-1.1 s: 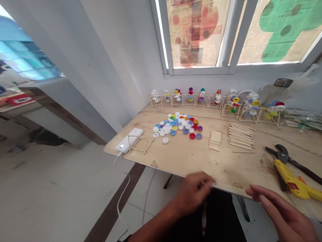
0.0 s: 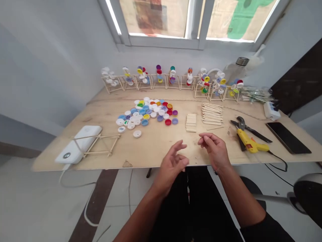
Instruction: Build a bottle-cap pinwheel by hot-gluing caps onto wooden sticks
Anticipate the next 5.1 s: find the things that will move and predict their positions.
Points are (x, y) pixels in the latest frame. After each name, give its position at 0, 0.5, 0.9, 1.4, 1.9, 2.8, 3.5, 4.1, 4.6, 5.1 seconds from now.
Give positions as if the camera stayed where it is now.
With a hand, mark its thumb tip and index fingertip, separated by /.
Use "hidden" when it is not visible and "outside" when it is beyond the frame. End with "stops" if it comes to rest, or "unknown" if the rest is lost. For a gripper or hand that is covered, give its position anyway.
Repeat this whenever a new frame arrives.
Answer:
white bottle cap with center hole: (137, 134) (137, 134) (137, 134) (137, 134) (137, 134) (144, 147) (161, 142) (171, 140) (180, 146) (188, 150)
left hand: (188, 159)/(183, 141) (217, 175)/(218, 182) (168, 174)/(169, 184) (115, 196)/(117, 194) (127, 149)/(126, 138) (146, 149)/(149, 141) (162, 144)/(163, 138) (172, 144)/(173, 137) (179, 146)/(182, 146) (186, 149)/(190, 150)
right hand: (203, 137)/(200, 136) (197, 142)/(192, 142) (202, 137)/(197, 137) (198, 141)/(197, 140) (198, 144)/(196, 141) (197, 143)/(195, 141) (198, 142)/(195, 141) (198, 143)/(194, 142) (199, 143)/(195, 141) (191, 156)/(187, 147)

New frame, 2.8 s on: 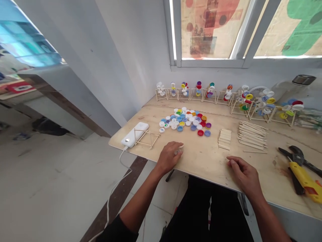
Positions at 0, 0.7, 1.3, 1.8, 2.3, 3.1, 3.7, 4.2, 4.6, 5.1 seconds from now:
white bottle cap with center hole: (178, 150) (192, 149) (202, 150) (214, 158) (220, 165) (215, 173) (183, 149) (180, 146) stops
white bottle cap with center hole: hidden hidden hidden hidden (195, 158) (195, 158) (195, 158) (198, 158) (214, 162) (214, 163)
left hand: (180, 152)/(183, 146) (193, 152)/(194, 146) (203, 154)/(205, 148) (213, 157)/(215, 159) (220, 163)/(223, 166) (220, 172)/(219, 175) (184, 151)/(185, 148) (202, 163)/(202, 157) (215, 169)/(214, 161) (214, 169)/(216, 160)
right hand: (231, 162)/(227, 159) (232, 161)/(227, 159) (232, 161)/(227, 159) (233, 162)/(228, 158) (224, 172)/(221, 161) (218, 178)/(217, 170) (222, 172)/(219, 163) (228, 171)/(224, 164) stops

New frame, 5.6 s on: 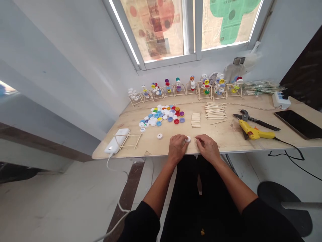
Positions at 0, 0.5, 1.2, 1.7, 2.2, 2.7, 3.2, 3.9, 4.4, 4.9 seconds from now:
yellow hot glue gun: (252, 132) (252, 132) (252, 132) (252, 132) (252, 132) (252, 132) (252, 132) (252, 132) (249, 131) (242, 129)
left hand: (188, 143)/(188, 141) (188, 143)/(188, 142) (189, 144)/(188, 136) (188, 144)/(188, 139) (187, 142)/(187, 139) (189, 141)/(187, 140) (188, 142)/(187, 140) (188, 142)/(187, 139) (188, 142)/(187, 139) (191, 137)/(191, 133)
right hand: (198, 141)/(195, 139) (198, 141)/(195, 140) (198, 141)/(196, 139) (198, 142)/(195, 139) (197, 141)/(194, 140) (198, 140)/(194, 140) (201, 141)/(196, 139) (269, 136)/(266, 128) (257, 136)/(249, 127) (232, 137)/(229, 132)

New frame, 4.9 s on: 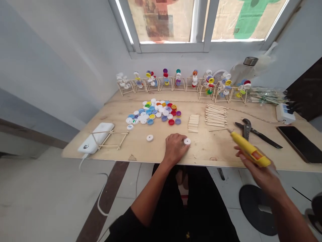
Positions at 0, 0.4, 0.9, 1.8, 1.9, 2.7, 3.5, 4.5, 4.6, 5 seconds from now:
yellow hot glue gun: (250, 151) (211, 151) (208, 151) (205, 151) (206, 151) (211, 150) (219, 149) (206, 154) (206, 154) (203, 154)
short wooden stick: hidden hidden hidden hidden hidden hidden (194, 132) (184, 139) (183, 140) (184, 142)
left hand: (187, 146)/(187, 141) (190, 147)/(190, 140) (190, 146)/(189, 141) (189, 145)/(189, 141) (189, 145)/(189, 141) (189, 146)/(189, 139) (190, 132)/(191, 134) (185, 142)/(186, 139) (184, 142)/(185, 140) (184, 143)/(185, 142)
right hand: (236, 157)/(233, 149) (207, 157)/(207, 156) (203, 155)/(207, 159) (201, 155)/(206, 160) (201, 155)/(206, 159) (205, 153)/(204, 153) (213, 151)/(210, 153) (201, 157)/(204, 162) (200, 157)/(202, 162) (198, 158)/(200, 161)

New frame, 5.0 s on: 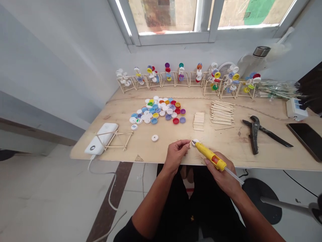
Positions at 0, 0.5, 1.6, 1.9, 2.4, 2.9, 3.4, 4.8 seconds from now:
yellow hot glue gun: (211, 156) (210, 156) (212, 154) (213, 155) (219, 151) stops
right hand: (207, 160)/(208, 163) (206, 159)/(210, 164) (208, 157)/(212, 162) (208, 158)/(212, 164) (212, 153)/(212, 157) (212, 153)/(210, 151) stops

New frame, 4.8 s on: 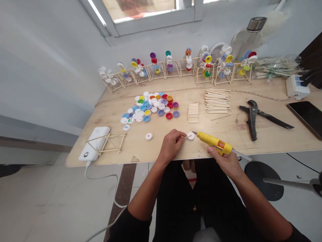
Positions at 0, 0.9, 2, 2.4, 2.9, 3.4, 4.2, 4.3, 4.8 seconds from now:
white bottle cap with center hole: (191, 136) (191, 136) (191, 136) (191, 136) (191, 138) (193, 138) (194, 137) (195, 136) (199, 133)
yellow hot glue gun: (215, 143) (215, 144) (215, 144) (216, 144) (217, 144) (217, 143) (221, 141) (223, 140) (232, 139)
short wooden stick: (186, 136) (186, 137) (186, 136) (187, 137) (194, 146) (195, 146) (200, 135) (202, 135) (206, 132)
left hand: (182, 139)/(187, 138) (181, 139)/(188, 137) (186, 143)/(191, 137) (184, 142)/(187, 135) (189, 149)/(192, 144) (190, 143)/(194, 136) (194, 142)/(193, 136) (195, 141)/(194, 134) (199, 138)/(198, 131)
right hand: (208, 147)/(207, 146) (208, 147)/(207, 145) (208, 148)/(205, 143) (208, 147)/(206, 144) (210, 147)/(208, 148) (210, 146)/(208, 145) (213, 144)/(213, 147) (215, 143)/(215, 145) (223, 142)/(222, 143)

